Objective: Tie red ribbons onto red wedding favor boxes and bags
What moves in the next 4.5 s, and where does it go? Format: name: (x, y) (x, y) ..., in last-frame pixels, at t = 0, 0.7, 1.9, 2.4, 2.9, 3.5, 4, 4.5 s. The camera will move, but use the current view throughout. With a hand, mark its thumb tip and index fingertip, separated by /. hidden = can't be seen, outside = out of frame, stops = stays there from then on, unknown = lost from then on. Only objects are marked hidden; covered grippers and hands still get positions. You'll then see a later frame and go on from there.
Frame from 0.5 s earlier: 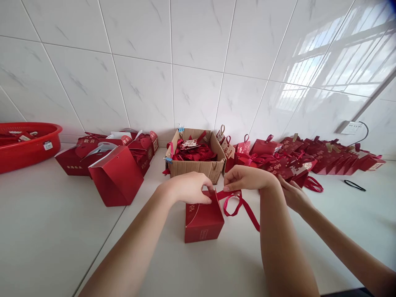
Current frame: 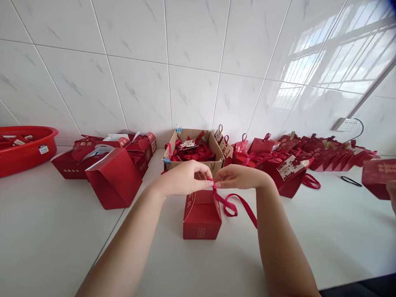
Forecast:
red favor box with rounded flaps: (202, 216) (203, 216) (204, 209) (206, 210) (208, 211) (211, 210) (203, 206) (198, 206)
red satin ribbon: (230, 203) (241, 177) (224, 203) (228, 202) (229, 205) (207, 188) (204, 187) (198, 187)
left hand: (216, 184)/(211, 188) (199, 211)/(191, 201) (191, 190)/(189, 192) (194, 190)/(190, 195) (200, 182)/(192, 187) (171, 133)/(171, 139) (165, 131)/(160, 152) (164, 132)/(155, 153)
right hand: (215, 187)/(216, 189) (276, 145)/(273, 152) (203, 184)/(218, 185) (200, 181)/(218, 184) (200, 184)/(214, 189) (242, 195)/(239, 194) (220, 208)/(220, 193) (222, 193)/(226, 194)

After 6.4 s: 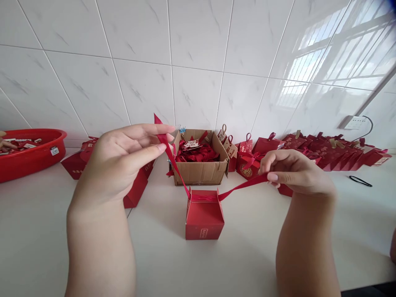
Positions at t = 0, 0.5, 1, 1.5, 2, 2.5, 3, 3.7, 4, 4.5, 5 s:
red favor box with rounded flaps: (204, 216) (204, 216) (204, 216) (204, 216) (209, 222) (204, 231) (208, 225) (207, 220) stops
red satin ribbon: (204, 198) (206, 200) (206, 200) (208, 201) (209, 200) (205, 207) (209, 204) (209, 200) (209, 199) (229, 150) (224, 154)
left hand: (166, 147)/(172, 129) (177, 147)/(176, 136) (182, 145)/(183, 139) (196, 139)/(199, 130) (199, 142)/(202, 127) (193, 140)/(196, 122) (194, 140)/(198, 126) (202, 146)/(207, 125) (206, 150)/(213, 134) (222, 154)/(218, 144) (223, 154)/(219, 151)
right hand: (263, 175)/(266, 173) (251, 154)/(243, 150) (246, 139)/(243, 147) (249, 138)/(249, 144) (242, 141)/(243, 149) (245, 141)/(246, 149) (246, 140)/(247, 149) (245, 140)/(245, 147) (242, 140)/(242, 141) (228, 150)/(222, 150) (225, 155)/(219, 158)

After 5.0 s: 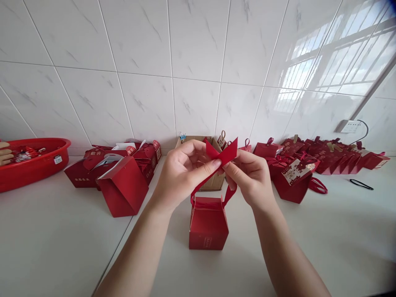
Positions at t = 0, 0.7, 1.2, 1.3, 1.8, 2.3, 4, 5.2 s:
red favor box with rounded flaps: (209, 225) (209, 225) (209, 225) (209, 225) (209, 225) (209, 225) (210, 216) (213, 224)
red satin ribbon: (223, 160) (220, 164) (216, 177) (215, 176) (208, 171) (213, 167) (211, 198) (213, 207)
left hand: (222, 160)/(217, 158) (215, 164)/(211, 163) (210, 172)/(215, 161) (210, 169)/(210, 162) (193, 167)/(202, 157) (201, 169)/(214, 149) (173, 218)/(170, 211) (184, 210)/(185, 202)
right hand: (223, 162)/(218, 164) (223, 162)/(217, 162) (223, 176)/(221, 180) (222, 179)/(217, 181) (216, 175)/(209, 176) (216, 170)/(211, 168) (259, 209)/(260, 205) (244, 201)/(240, 196)

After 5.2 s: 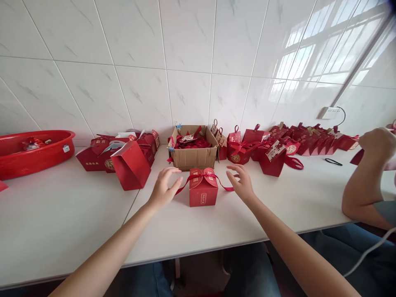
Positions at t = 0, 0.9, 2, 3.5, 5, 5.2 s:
red satin ribbon: (203, 176) (201, 181) (203, 182) (203, 184) (213, 174) (211, 176)
left hand: (181, 178)/(181, 174) (197, 184)/(199, 180) (192, 174)/(190, 178) (192, 178)/(182, 188) (209, 168)/(209, 169) (204, 171)/(206, 168)
right hand: (227, 171)/(225, 168) (206, 183)/(204, 180) (221, 165)/(218, 175) (217, 187)/(229, 190) (216, 176)/(214, 172) (211, 177)/(210, 182)

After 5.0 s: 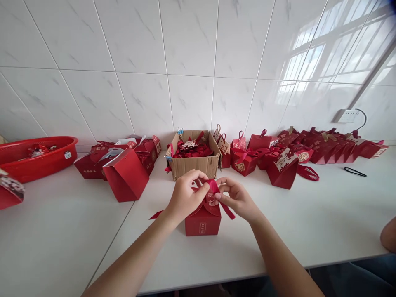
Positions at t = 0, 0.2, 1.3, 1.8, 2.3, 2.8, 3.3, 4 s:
red favor box with rounded flaps: (203, 214) (202, 214) (208, 218) (209, 219) (209, 215) (207, 217) stops
red satin ribbon: (212, 191) (210, 193) (207, 198) (215, 198) (211, 190) (208, 191) (203, 195) (204, 198)
left hand: (208, 183)/(209, 184) (203, 187)/(205, 183) (192, 202)/(181, 208) (218, 196)/(207, 205) (216, 174)/(214, 170) (206, 196)/(206, 193) (204, 197)/(201, 201) (205, 201)/(201, 202)
right hand: (215, 194)/(214, 187) (210, 195)/(209, 199) (206, 197)/(206, 200) (206, 199)/(204, 196) (208, 195)/(208, 205) (207, 196)/(208, 198) (210, 198)/(207, 195) (209, 201)/(206, 203)

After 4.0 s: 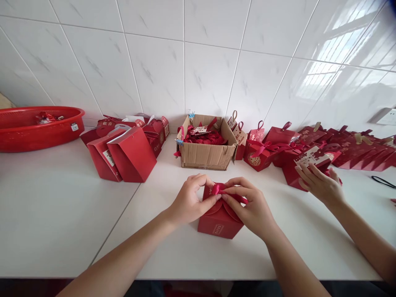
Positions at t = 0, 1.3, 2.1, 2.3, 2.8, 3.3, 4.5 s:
red favor box with rounded flaps: (221, 214) (211, 217) (214, 225) (214, 226) (212, 224) (211, 222) (213, 220)
red satin ribbon: (218, 191) (221, 192) (222, 211) (221, 213) (222, 222) (222, 224) (219, 217)
left hand: (219, 194)/(214, 195) (215, 193)/(215, 198) (211, 199)/(216, 201) (210, 199)/(213, 201) (208, 197)/(203, 199) (214, 192)/(208, 206) (203, 200)/(201, 203)
right hand: (224, 194)/(220, 196) (225, 192)/(221, 203) (231, 191)/(228, 185) (221, 198)/(218, 190) (229, 201)/(210, 213) (227, 204)/(208, 213) (226, 207)/(210, 215)

